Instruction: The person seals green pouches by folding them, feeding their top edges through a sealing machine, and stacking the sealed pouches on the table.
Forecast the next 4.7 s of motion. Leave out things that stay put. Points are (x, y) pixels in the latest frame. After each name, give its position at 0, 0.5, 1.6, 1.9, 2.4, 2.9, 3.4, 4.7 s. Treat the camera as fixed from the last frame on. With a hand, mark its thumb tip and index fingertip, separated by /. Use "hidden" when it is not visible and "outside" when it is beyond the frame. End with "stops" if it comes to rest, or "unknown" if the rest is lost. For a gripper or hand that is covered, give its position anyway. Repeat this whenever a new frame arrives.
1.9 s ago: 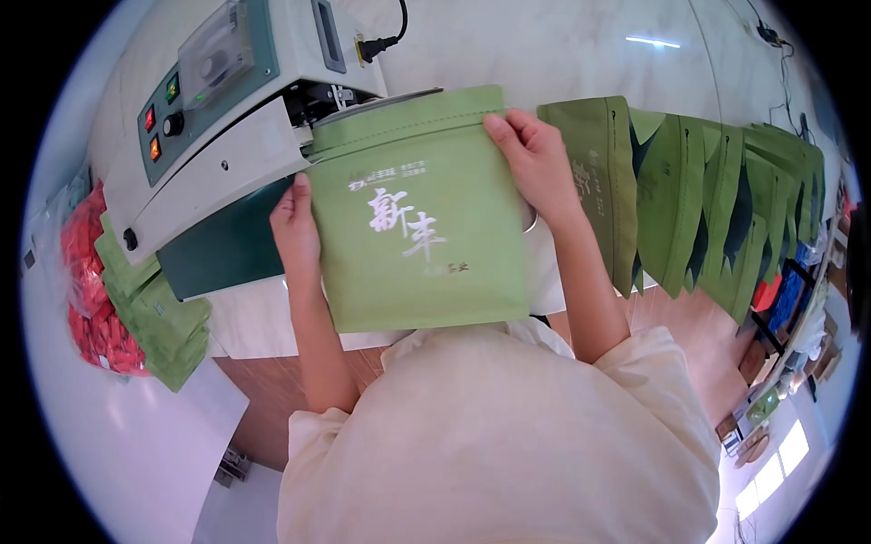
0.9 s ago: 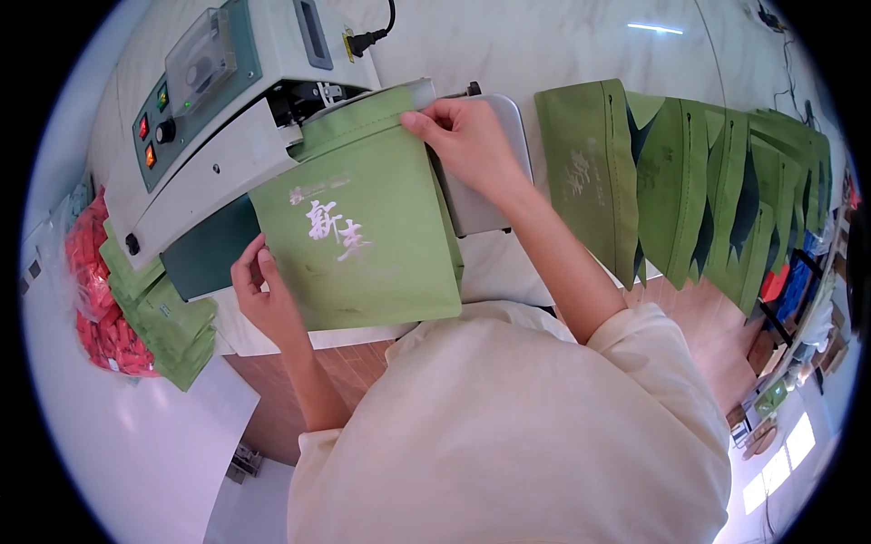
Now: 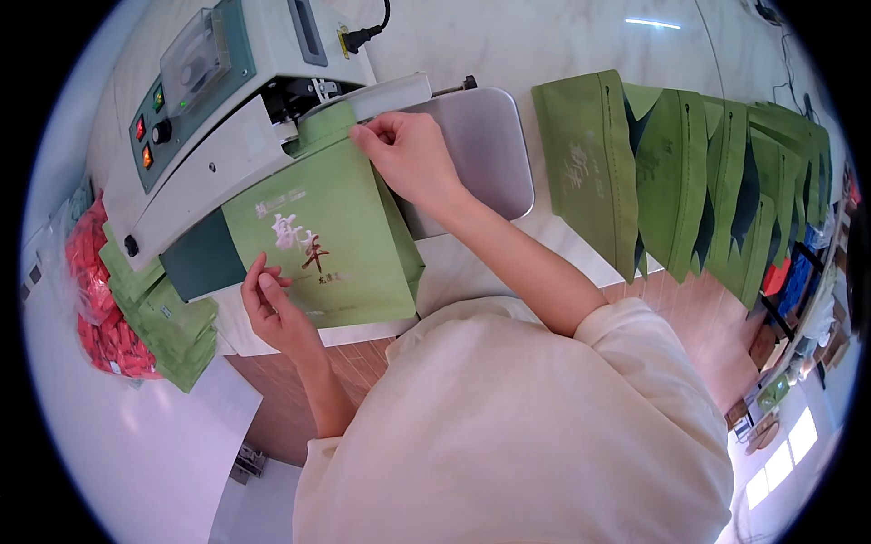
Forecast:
green printed pouch: (324, 228) (308, 233) (198, 280) stops
green printed pouch: (588, 169) (588, 169) (588, 169) (558, 251) (497, 327) (482, 283) (469, 187) (376, 203)
left hand: (264, 275)/(262, 256) (265, 282)/(262, 264) (302, 344)/(291, 326) (402, 369)/(377, 354) (467, 363)/(473, 354) (412, 301)/(422, 280) (375, 140)/(372, 142) (274, 234)/(266, 219)
right hand: (356, 132)/(365, 142) (328, 144)/(339, 152) (633, 229)/(649, 218) (586, 304)/(597, 312) (538, 367)/(535, 369) (562, 272)/(552, 270) (536, 107)/(544, 117) (436, 106)/(445, 113)

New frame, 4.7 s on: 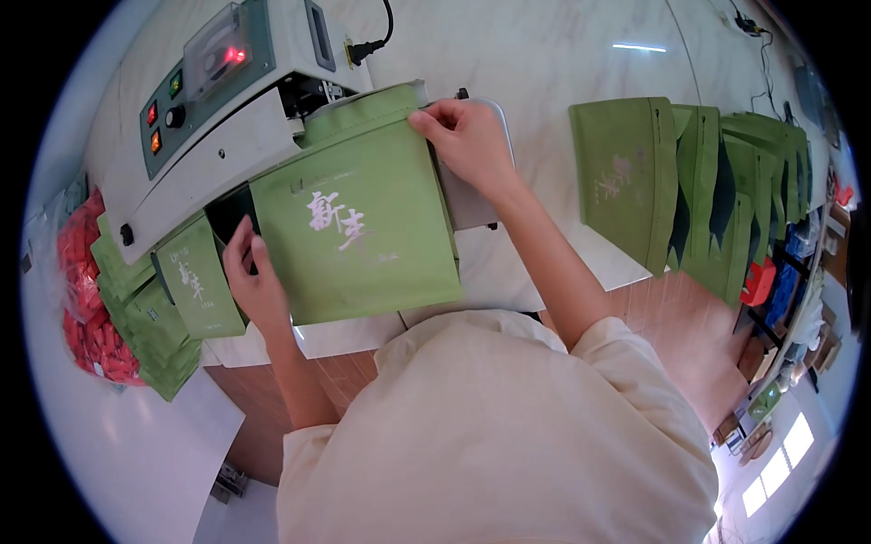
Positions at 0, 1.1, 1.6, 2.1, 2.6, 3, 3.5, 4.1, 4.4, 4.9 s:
green printed pouch: (357, 215) (312, 229) (293, 238) (217, 275) stops
green printed pouch: (623, 180) (623, 180) (623, 180) (623, 180) (619, 193) (529, 354) (383, 370) (402, 374) (439, 269) (467, 197)
left hand: (257, 236)/(251, 221) (380, 298)/(389, 283) unknown
right hand: (414, 117)/(423, 125) (349, 138)/(358, 147) (321, 149)/(331, 156) (357, 156)/(362, 160) (645, 216)/(666, 210) (581, 378)/(598, 379) (434, 390)/(426, 392) (479, 347)/(469, 345) (530, 205)/(532, 192) (541, 115)/(532, 129)

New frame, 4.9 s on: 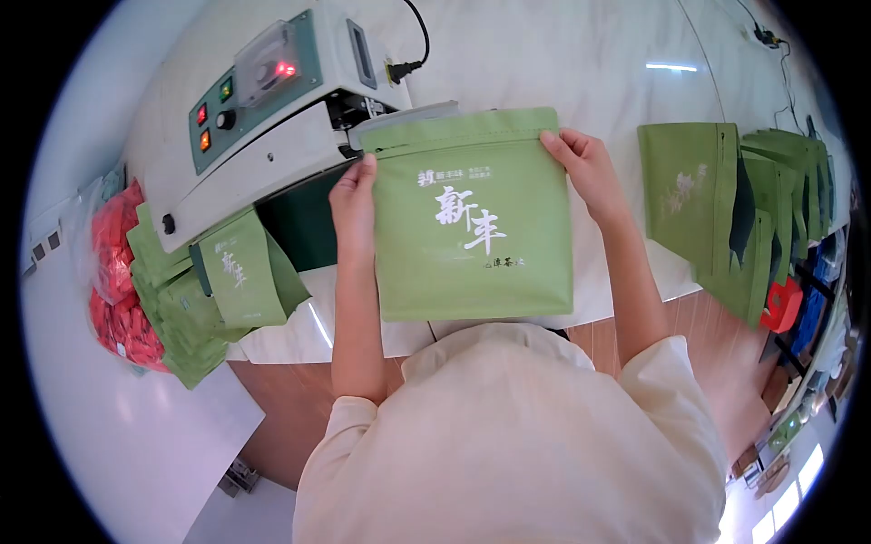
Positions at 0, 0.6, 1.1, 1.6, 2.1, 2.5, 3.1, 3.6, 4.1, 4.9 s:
green printed pouch: (471, 216) (439, 215) (411, 219) (405, 217) (397, 217) (375, 229) (354, 236) (305, 266) stops
green printed pouch: (687, 194) (687, 194) (687, 194) (687, 194) (687, 194) (687, 194) (687, 194) (704, 198) (565, 368) (519, 298)
left hand: (369, 156)/(382, 161) (332, 170)/(339, 170) (310, 179)/(318, 176) (316, 256)/(310, 241) (380, 264)/(379, 250) (377, 271)/(380, 258) (367, 291)/(373, 274) (433, 327)/(435, 314) (543, 372)/(566, 355) (469, 293)/(473, 273)
right hand: (545, 134)/(538, 149) (505, 123)/(500, 136) (468, 132)/(476, 151) (446, 135)/(454, 149) (431, 136)/(438, 151) (405, 147)/(411, 158) (395, 148)/(397, 158) (718, 231)/(739, 228) (598, 381)/(597, 382) (598, 284)/(588, 278)

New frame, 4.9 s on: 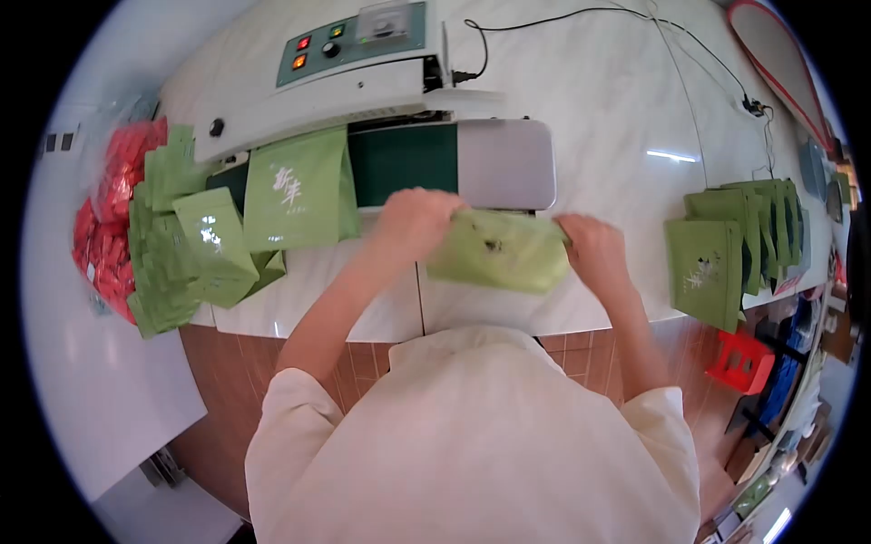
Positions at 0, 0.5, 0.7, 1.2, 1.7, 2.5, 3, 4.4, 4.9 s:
green printed pouch: (267, 269) (267, 269) (267, 269) (267, 269) (267, 269) (267, 269) (267, 269) (267, 269) (233, 345)
green printed pouch: (218, 245) (218, 245) (218, 245) (218, 245) (218, 245) (218, 245) (218, 245) (218, 245) (224, 273)
green printed pouch: (495, 249) (503, 191) (497, 185) (468, 188) (442, 191) (425, 182) (413, 181) (358, 200) (316, 208)
left hand: (452, 222)/(459, 208) (450, 122)/(450, 133) (433, 113)/(439, 125) (399, 123)/(404, 132) (373, 126)/(379, 131) (317, 211)/(314, 200) (298, 264)/(293, 250) (220, 283)/(213, 305) (210, 357)/(208, 349)
right hand: (569, 234)/(559, 225) (560, 127)/(563, 138) (560, 118)/(560, 131) (542, 115)/(537, 125) (516, 120)/(515, 132) (487, 117)/(490, 132) (473, 115)/(473, 128) (342, 171)/(354, 173) (202, 262)/(204, 240)

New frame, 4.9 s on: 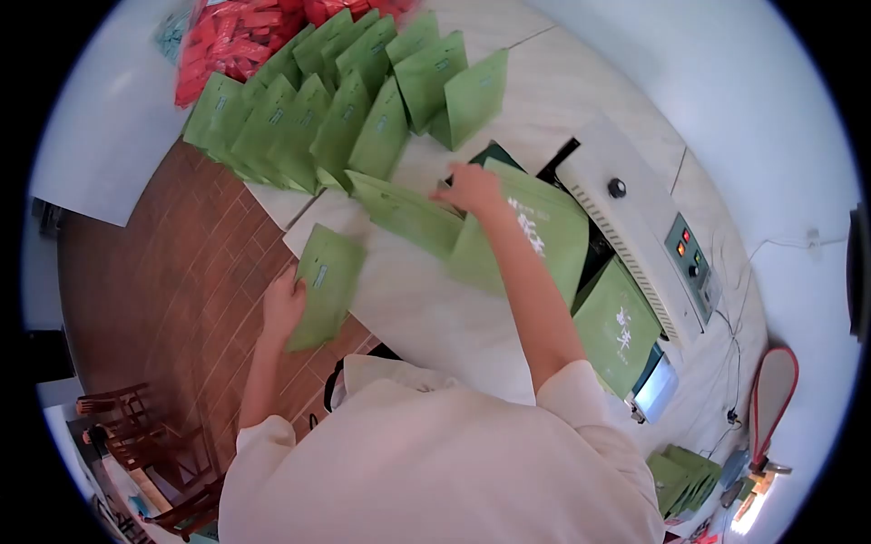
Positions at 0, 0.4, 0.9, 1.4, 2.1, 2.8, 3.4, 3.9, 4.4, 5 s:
green printed pouch: (327, 286) (267, 248) (245, 223) (263, 219) (253, 208) (390, 292) stops
green printed pouch: (408, 215) (367, 243) (368, 220) (312, 207) (322, 226) stops
green printed pouch: (531, 238) (531, 238) (531, 238) (531, 238) (420, 286) (410, 155) hidden hidden hidden hidden
green printed pouch: (667, 483) (667, 483) (667, 483) (667, 483) (667, 483) (667, 483) (667, 483) (662, 487) (645, 481) (620, 471)
left hand: (302, 281)/(304, 265) (250, 248)/(252, 239) (238, 222)/(243, 218) (256, 215)/(261, 216) (243, 225)/(257, 221) (307, 317)/(312, 313) (544, 420)/(545, 418) (678, 486)/(693, 483) (638, 469)/(646, 469) (601, 475)/(609, 468)
right hand: (433, 195)/(453, 176) (342, 294)/(375, 249) (358, 261)/(363, 259) (294, 229)/(297, 220) (447, 271)/(457, 276) (387, 239)/(408, 210) (650, 511)/(656, 508) (651, 507)/(657, 506) (637, 504)/(641, 505) (611, 491)/(612, 489)

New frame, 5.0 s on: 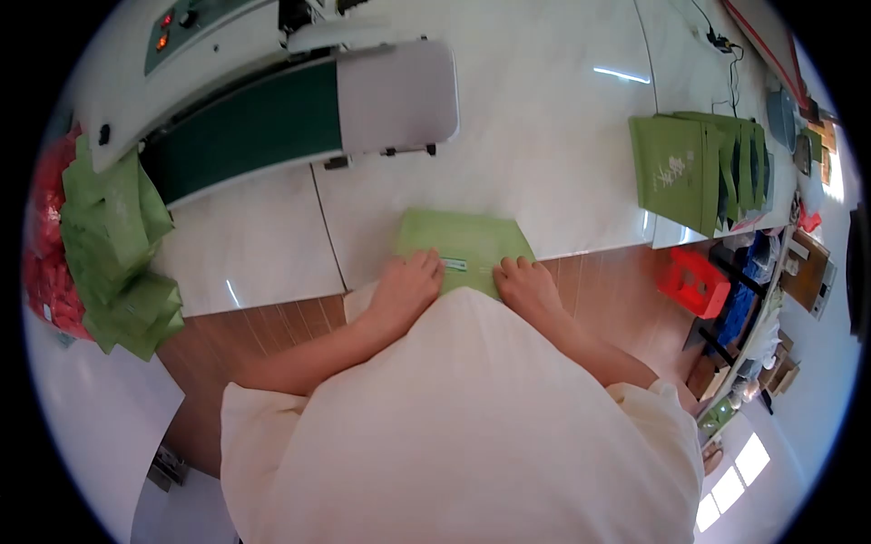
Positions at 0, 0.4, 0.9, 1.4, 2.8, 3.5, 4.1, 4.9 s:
green printed pouch: (129, 207) (129, 207) (129, 207) (129, 207) (164, 252) (175, 304) stops
green printed pouch: (463, 252) (409, 166) (402, 119) (368, 127) (301, 131) (273, 143) (254, 156) (217, 162)
left hand: (422, 281)/(434, 260) (335, 147)/(354, 133) (327, 56)/(327, 70) (282, 69)/(291, 77) (149, 266)/(149, 276) (169, 336)/(168, 343) (213, 314)/(196, 324) (322, 266)/(298, 252)
right hand: (509, 280)/(506, 276) (484, 135)/(483, 132) (471, 41)/(471, 56) (445, 44)/(442, 63) (363, 45)/(364, 65) (329, 51)/(334, 70) (300, 60)/(307, 78) (707, 191)/(739, 191)

